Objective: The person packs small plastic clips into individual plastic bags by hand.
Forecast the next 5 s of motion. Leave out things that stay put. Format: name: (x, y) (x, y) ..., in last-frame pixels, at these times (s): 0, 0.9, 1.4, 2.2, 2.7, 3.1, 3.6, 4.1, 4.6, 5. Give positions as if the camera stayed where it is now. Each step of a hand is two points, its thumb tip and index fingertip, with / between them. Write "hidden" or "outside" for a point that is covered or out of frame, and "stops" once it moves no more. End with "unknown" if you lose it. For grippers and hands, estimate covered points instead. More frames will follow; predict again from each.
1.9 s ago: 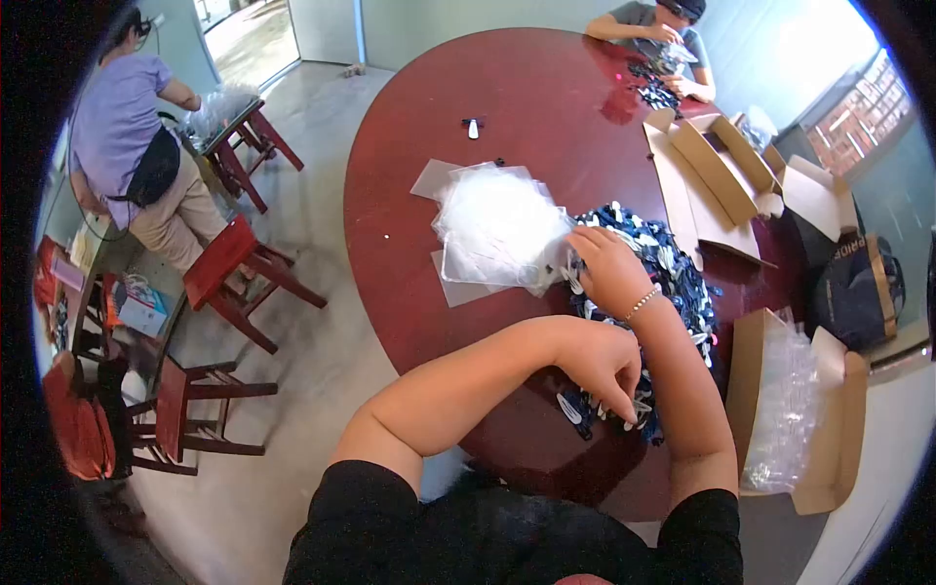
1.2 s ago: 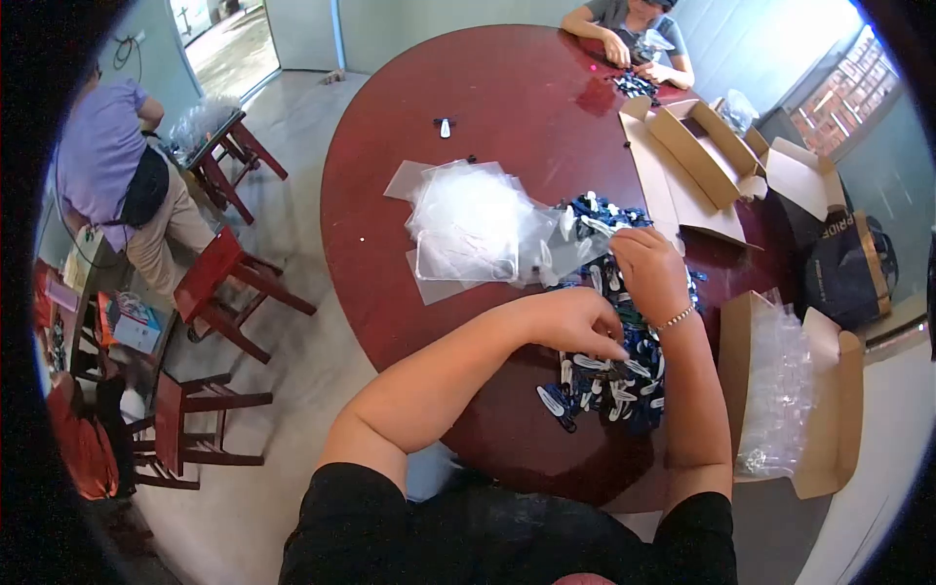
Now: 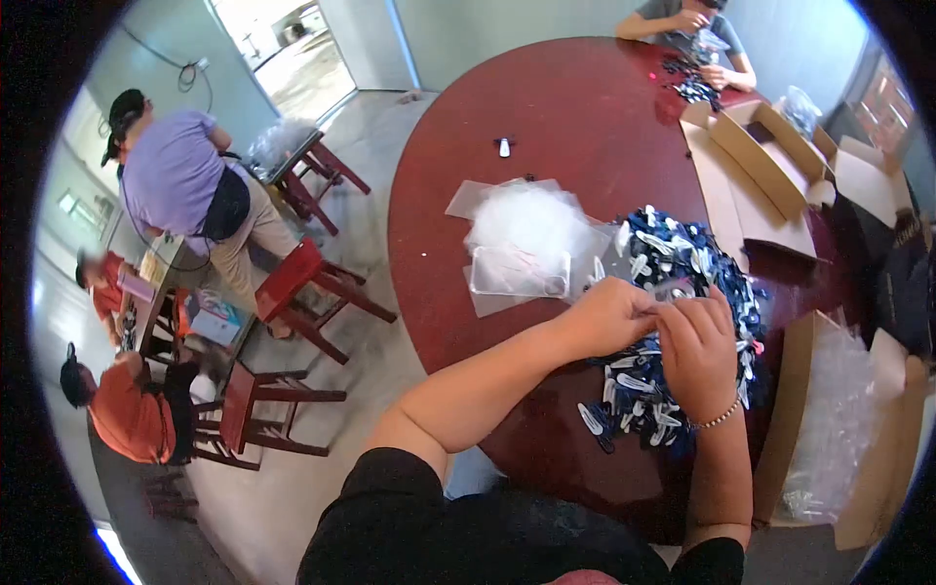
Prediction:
small clear plastic bag: (654, 297) (656, 318) (658, 315) (648, 304) (654, 318) (655, 321) (656, 325) (659, 310) (648, 285) (648, 279)
left hand: (658, 323)/(655, 320) (656, 328)/(643, 328) (651, 315)/(657, 305) (627, 315)/(662, 284) (628, 335)/(666, 302) (636, 331)/(670, 284) (636, 346)/(667, 316) (642, 331)/(653, 300) (634, 300)/(635, 272) (632, 294)/(633, 263)
right hand: (666, 324)/(662, 305) (668, 332)/(668, 327) (674, 338)/(668, 317) (644, 355)/(638, 320) (649, 360)/(633, 334) (648, 353)/(631, 329) (644, 356)/(633, 343) (688, 344)/(681, 327) (622, 418)/(603, 365) (635, 382)/(618, 335)

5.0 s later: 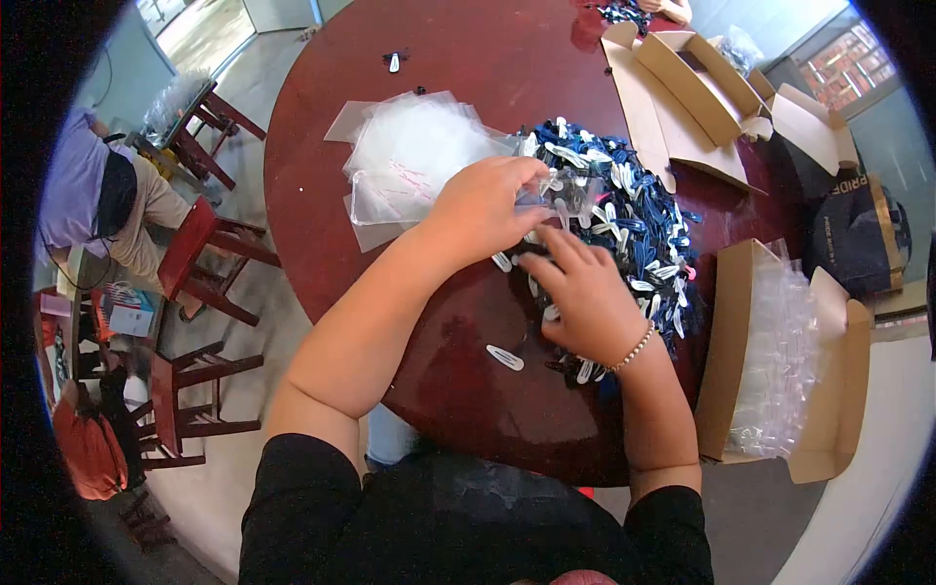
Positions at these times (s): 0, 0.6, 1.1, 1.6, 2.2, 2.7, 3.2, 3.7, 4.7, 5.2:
small clear plastic bag: (562, 195) (560, 190) (560, 190) (537, 168) (522, 143) (525, 142) (530, 142) (537, 147) stops
pile of blue, black and white hair clips: (607, 246) (592, 259) (595, 259) (595, 256) (592, 254) (590, 261) (591, 264) (591, 264) (587, 278) (587, 270)
left hand: (542, 212)/(542, 176) (545, 213)/(541, 178) (550, 212)/(548, 173) (541, 193)/(534, 161) (528, 167)/(516, 142) (524, 167)/(513, 144) (527, 171)/(515, 149) stops
right hand: (553, 314)/(528, 260) (637, 227)/(648, 209) (656, 259)/(662, 232) (602, 375)/(675, 314) (620, 183)/(632, 160) (546, 151)/(564, 137) (577, 233)/(582, 216) (587, 301)/(589, 254) (545, 215)/(549, 198) (560, 352)/(546, 325)

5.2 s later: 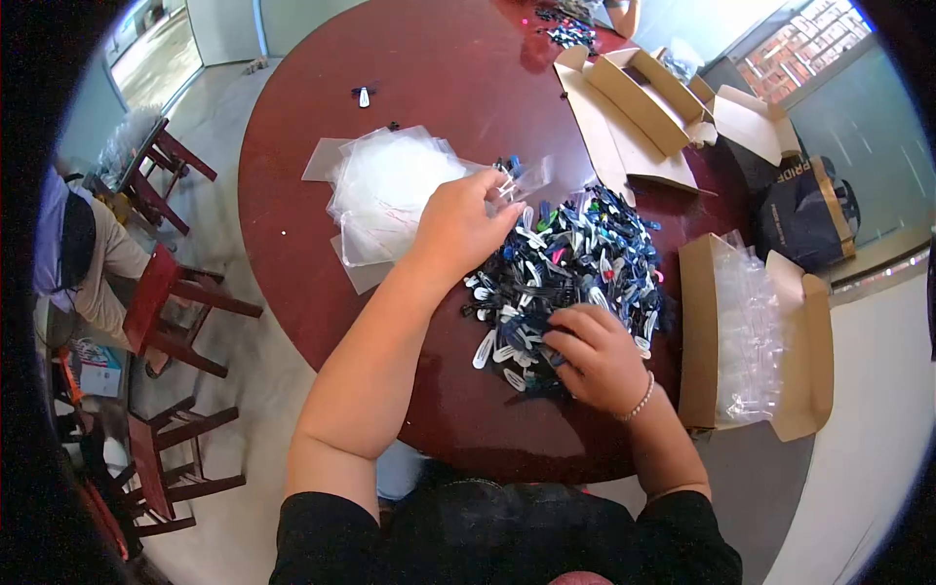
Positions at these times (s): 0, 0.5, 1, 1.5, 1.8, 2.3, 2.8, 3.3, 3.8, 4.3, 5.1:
small clear plastic bag: (524, 183) (526, 190) (527, 185) (524, 180) (521, 194) (530, 200) (525, 190) (506, 172) (513, 181) (543, 223) (549, 231)
pile of blue, black and white hair clips: (567, 285) (562, 298) (555, 301) (560, 302) (558, 302) (557, 305) (546, 291) (558, 274) (561, 291) stops
left hand: (518, 208)/(505, 188) (523, 214)/(508, 194) (520, 212)/(504, 196) (518, 207)/(503, 188) (523, 217)/(507, 200) (529, 224)/(515, 203) (523, 214)/(509, 192) (508, 195)/(495, 177) (520, 207)/(503, 187) (545, 242)/(539, 215) (547, 248)/(545, 221)
right hand: (563, 362)/(550, 340) (612, 277)/(617, 257) (537, 201)/(541, 201) (525, 303)/(512, 277) (543, 383)/(530, 360) (628, 323)/(658, 298) (602, 236)/(595, 203) (470, 372)/(447, 339) (591, 295)/(590, 271) (634, 237)/(626, 230) (590, 263)/(590, 251)

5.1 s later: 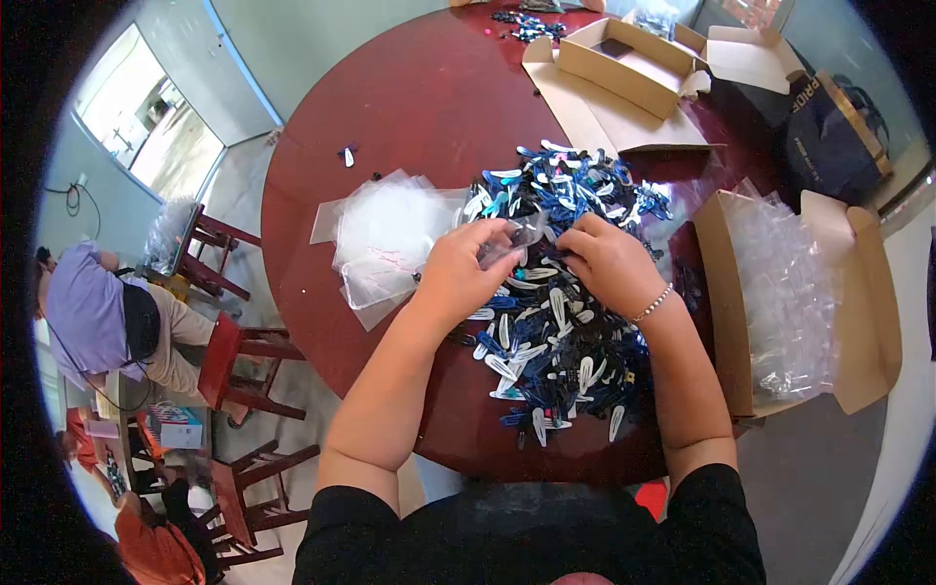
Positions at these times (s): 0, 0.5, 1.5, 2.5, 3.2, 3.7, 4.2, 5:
small clear plastic bag: (515, 238) (521, 253) (452, 208) (437, 222) (363, 174) (395, 168) (519, 225) (529, 240)
left hand: (515, 256)/(509, 230) (513, 261)/(511, 227) (465, 208)/(498, 196) (491, 238)/(499, 211) (385, 183)/(386, 161) (411, 190)/(411, 157) (499, 235)/(508, 204) (514, 249)/(528, 233)
right hand: (570, 259)/(566, 247) (562, 258)/(557, 240) (611, 230)/(605, 218) (601, 225)/(597, 216) (439, 226)/(436, 222) (471, 202)/(472, 196) (552, 268)/(547, 254) (550, 267)/(541, 260)

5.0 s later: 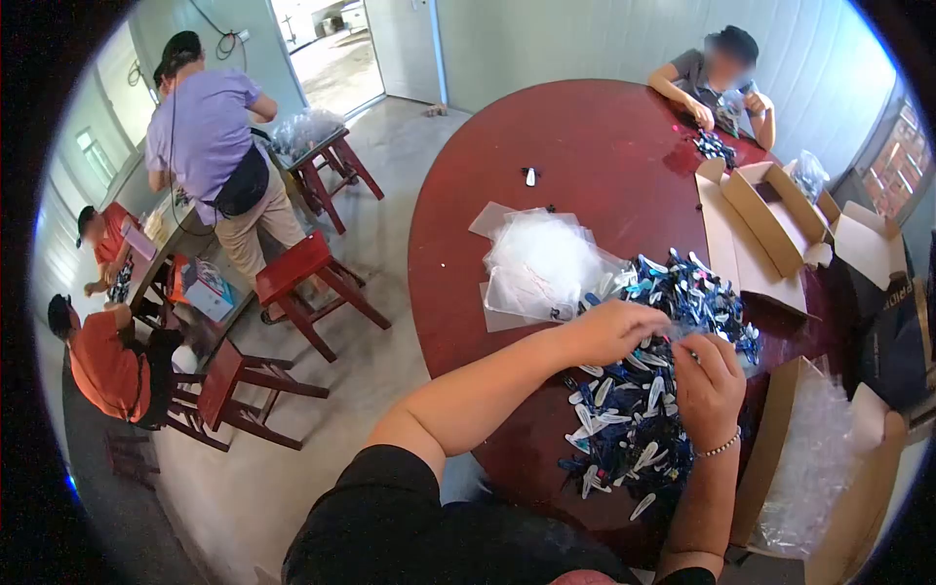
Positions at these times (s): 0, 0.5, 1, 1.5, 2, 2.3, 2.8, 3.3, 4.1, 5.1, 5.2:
small clear plastic bag: (670, 331) (656, 347) (656, 342) (652, 326) (642, 339) (649, 319) (638, 282) (641, 283) (654, 325) (655, 337) (657, 327)
left hand: (652, 331)/(665, 324) (644, 340)/(667, 324) (640, 336)/(661, 322) (628, 328)/(655, 298) (636, 351)/(657, 331) (632, 329)/(641, 303) (626, 302)/(621, 279) (627, 298)/(623, 269) (638, 331)/(648, 304) stops
right hand: (680, 358)/(680, 350) (656, 372)/(656, 361) (652, 382)/(655, 375) (649, 383)/(650, 376) (651, 395)/(652, 389) (690, 367)/(695, 359) (671, 366)/(663, 351) (628, 346)/(625, 339) (685, 333)/(690, 320) (688, 343)/(686, 331) (705, 337)/(706, 326)

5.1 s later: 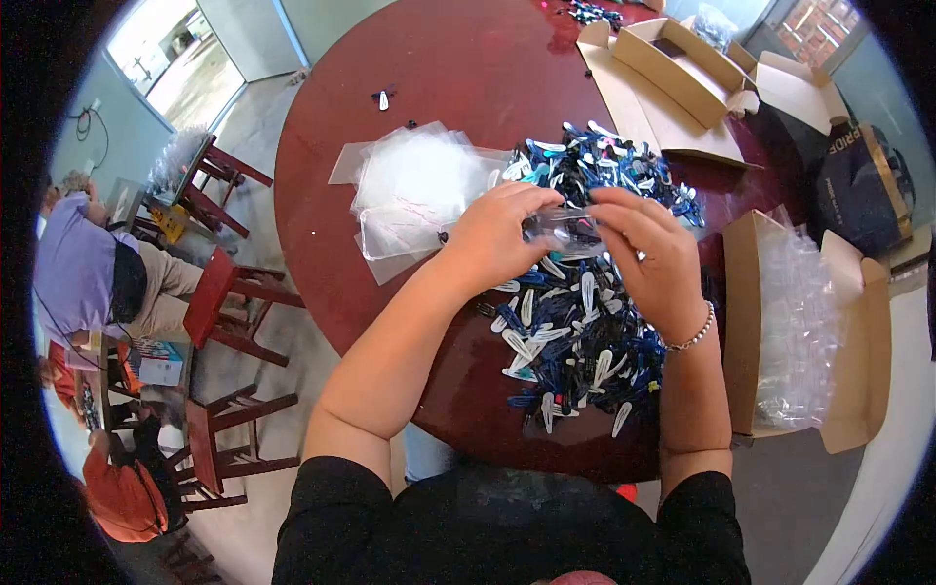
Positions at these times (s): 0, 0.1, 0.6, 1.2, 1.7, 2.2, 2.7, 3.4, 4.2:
small clear plastic bag: (563, 231) (565, 217) (548, 197) (564, 225) (517, 195) (551, 256) (810, 314) (786, 404) (767, 396)
left hand: (550, 240)/(557, 199) (548, 234)/(548, 196) (535, 217)/(526, 185) (546, 236)/(552, 201) (517, 160)/(565, 186) (561, 213)/(594, 246) (567, 224)/(575, 213) (555, 211)/(563, 202) (407, 128)/(415, 127)
right hand: (606, 228)/(598, 215) (627, 215)/(623, 201) (606, 277)/(610, 265) (604, 234)/(600, 213) (621, 221)/(614, 173) (580, 238)/(578, 210) (832, 316)/(828, 308) (808, 391)/(828, 381) (504, 196)/(513, 156)

